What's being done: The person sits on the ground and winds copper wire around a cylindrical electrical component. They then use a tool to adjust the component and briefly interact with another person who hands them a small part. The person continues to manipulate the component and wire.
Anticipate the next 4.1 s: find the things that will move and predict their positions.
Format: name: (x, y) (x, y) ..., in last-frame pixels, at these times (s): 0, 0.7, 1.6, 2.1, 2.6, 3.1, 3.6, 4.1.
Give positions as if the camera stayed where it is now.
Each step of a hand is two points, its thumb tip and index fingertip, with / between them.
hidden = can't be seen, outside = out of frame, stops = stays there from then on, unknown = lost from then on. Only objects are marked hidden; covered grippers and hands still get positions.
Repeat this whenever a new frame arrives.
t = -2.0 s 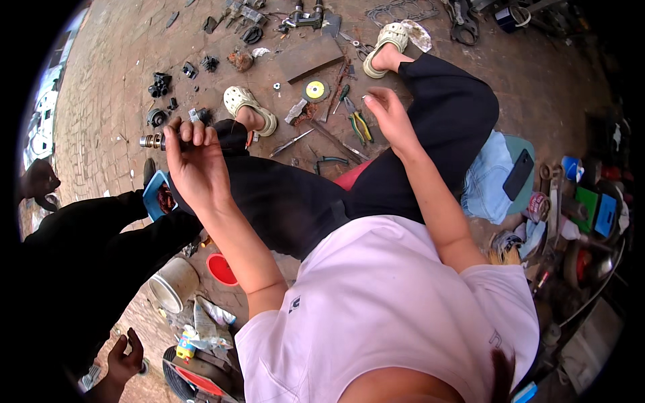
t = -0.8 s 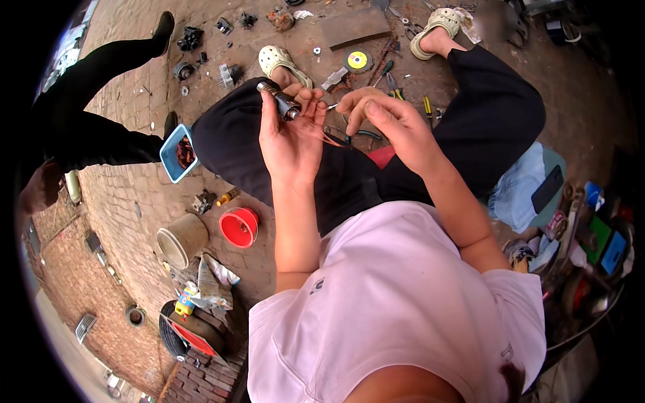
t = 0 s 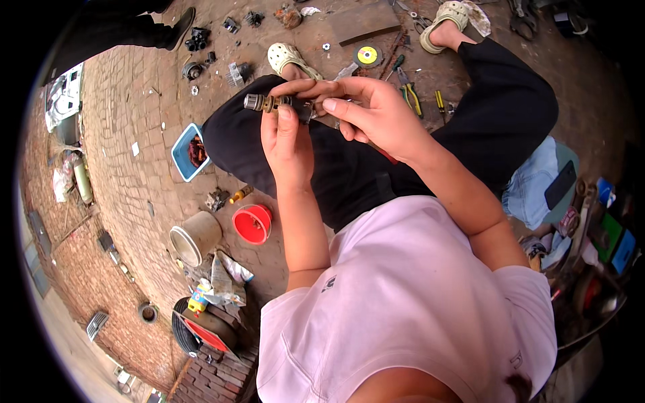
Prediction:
cylindrical metal solenoid valve: (279, 105) (288, 96) (253, 101) (245, 101) (245, 103) (212, 129) (169, 138) (180, 115)
thin copper wire: (324, 119) (312, 108) (345, 91) (274, 107) (276, 104) (295, 89) (260, 87) (279, 72)
left hand: (285, 106)/(306, 84) (265, 88)/(294, 68) (232, 97)/(255, 83) (213, 105)/(262, 73) (214, 107)/(255, 71) (194, 130)/(213, 104) (148, 149)/(163, 120) (152, 128)/(189, 84)
right hand: (328, 106)/(321, 110) (334, 109)/(320, 108) (427, 72)/(420, 58) (290, 114)/(292, 98) (295, 105)/(289, 98) (457, 65)/(444, 66) (563, 53)/(559, 45) (304, 79)/(297, 52)

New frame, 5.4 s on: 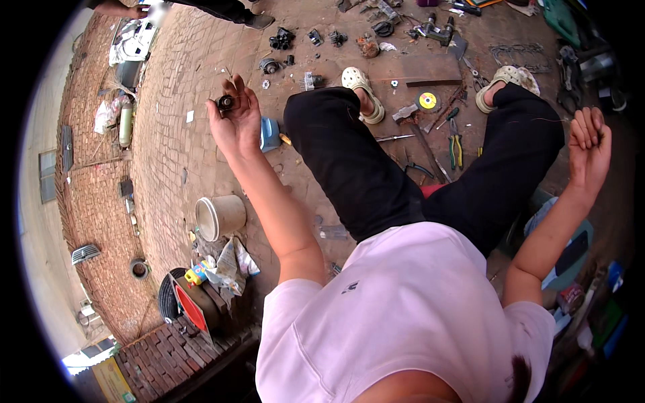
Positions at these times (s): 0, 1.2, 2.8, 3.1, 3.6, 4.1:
cylindrical metal solenoid valve: hidden (286, 88) (259, 111) (283, 104) (319, 108) (317, 111)
thin copper wire: (403, 101) (316, 105) (394, 110) (377, 109) (343, 115) (344, 114)
right hand: (595, 116)/(597, 127) (328, 124)/(322, 97) (590, 144)/(591, 138) (484, 88)/(487, 73) (355, 120)/(355, 108) (359, 120)/(363, 112)

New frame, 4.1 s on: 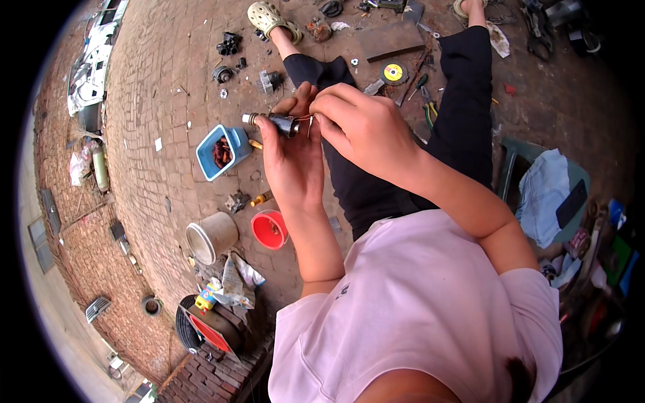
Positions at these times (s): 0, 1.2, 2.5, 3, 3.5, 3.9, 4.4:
cylindrical metal solenoid valve: (275, 123) (303, 110) (209, 147) (242, 115) (276, 115) (279, 117) (285, 117)
thin copper wire: (305, 119) (322, 120) (345, 118) (318, 107) (303, 112) (307, 113) (313, 118)
left hand: (253, 122)/(290, 97) (280, 98)/(313, 97) (192, 147)/(211, 133) (218, 113)/(251, 99) (254, 112)/(291, 96) (259, 112)/(294, 97) (265, 111)/(300, 98)
right hand: (323, 122)/(326, 112) (345, 119)/(334, 125) (604, 141)/(603, 141) (404, 82)/(396, 61) (323, 115)/(323, 108) (323, 119)/(326, 113) (319, 121)/(321, 110)

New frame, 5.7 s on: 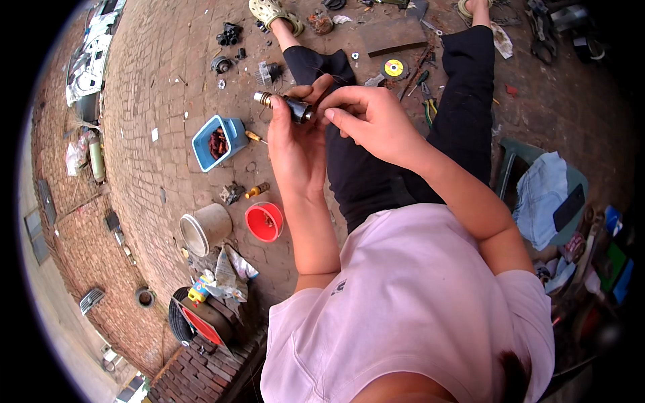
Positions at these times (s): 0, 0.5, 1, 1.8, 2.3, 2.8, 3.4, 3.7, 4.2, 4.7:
cylindrical metal solenoid valve: (288, 106) (211, 133) (179, 145) (266, 108) (286, 109) (287, 104) (276, 106) (273, 105) (267, 113) (234, 122)
thin copper wire: (319, 114) (351, 92) (335, 98) (299, 108) (315, 113) (317, 99) (301, 110) (295, 118) (320, 106) (335, 108)
left hand: (267, 100)/(304, 89) (192, 134)/(215, 116) (165, 144)/(185, 124) (236, 105)/(275, 81) (252, 105)/(297, 83) (256, 96)/(295, 73) (248, 104)/(286, 80) (248, 105)/(291, 85) (241, 110)/(277, 100) (210, 125)/(246, 109)
right hand: (333, 113)/(325, 116) (548, 90)/(543, 92) (600, 132)/(607, 128) (319, 118)/(323, 110) (329, 115)/(319, 120) (335, 98)/(329, 95) (316, 124)/(309, 98) (319, 130)/(317, 123) (365, 104)/(352, 114) (438, 86)/(431, 92)

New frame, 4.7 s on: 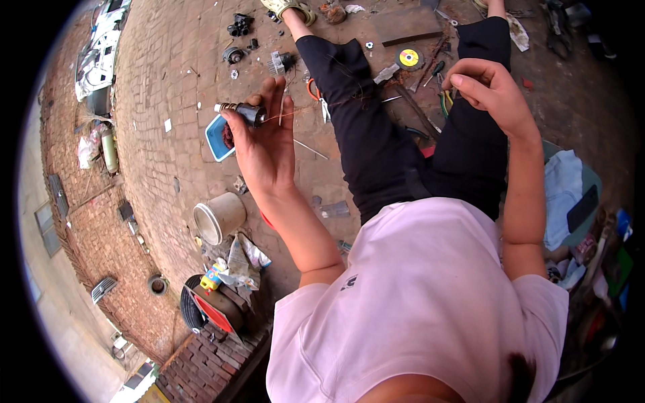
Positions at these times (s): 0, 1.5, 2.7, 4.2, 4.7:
cylindrical metal solenoid valve: (245, 113) (275, 102) (200, 129) (303, 82) (317, 95)
thin copper wire: (348, 99) (345, 102) (382, 90) (367, 90) (341, 115)
left hand: (220, 116)/(257, 100) (253, 100)/(290, 84) (184, 131)/(205, 116) (273, 79)/(318, 60) (286, 91)/(333, 76)
right hand: (454, 77)/(446, 84) (397, 102)/(388, 120) (588, 123)/(583, 115) (440, 90)/(431, 78) (358, 130)/(346, 135)

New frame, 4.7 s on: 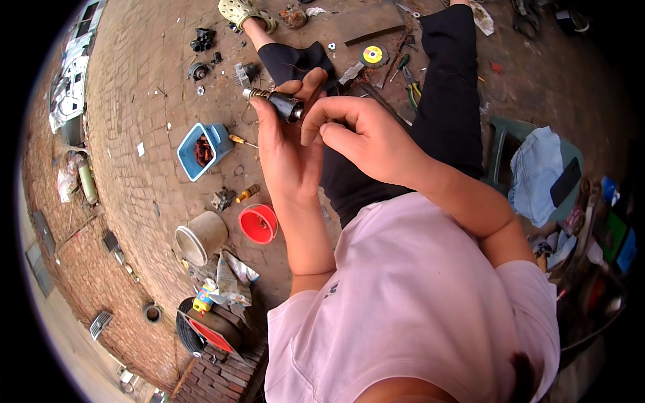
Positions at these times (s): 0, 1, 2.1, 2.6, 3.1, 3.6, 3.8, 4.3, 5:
cylindrical metal solenoid valve: (279, 104) (240, 99) (160, 108) (209, 91) (237, 91) (198, 113) (182, 123) (156, 157) (155, 127)
thin copper wire: (305, 121) (321, 111) (305, 94) (244, 97) (261, 97) (297, 98) (326, 95) (294, 90) (297, 96)
left hand: (247, 104)/(293, 81) (218, 95)/(250, 91) (140, 110)/(169, 97) (175, 92)/(227, 72) (207, 84)/(252, 75) (183, 110)/(204, 94) (164, 128)/(184, 113) (147, 159)/(155, 145) (134, 134)/(160, 111)
right hand: (324, 135)/(313, 141) (411, 126)/(409, 135) (524, 79)/(520, 63) (276, 107)/(263, 105) (294, 102)/(290, 109) (346, 95)/(344, 104) (437, 94)/(435, 104) (573, 84)/(572, 83) (518, 32)/(511, 8)

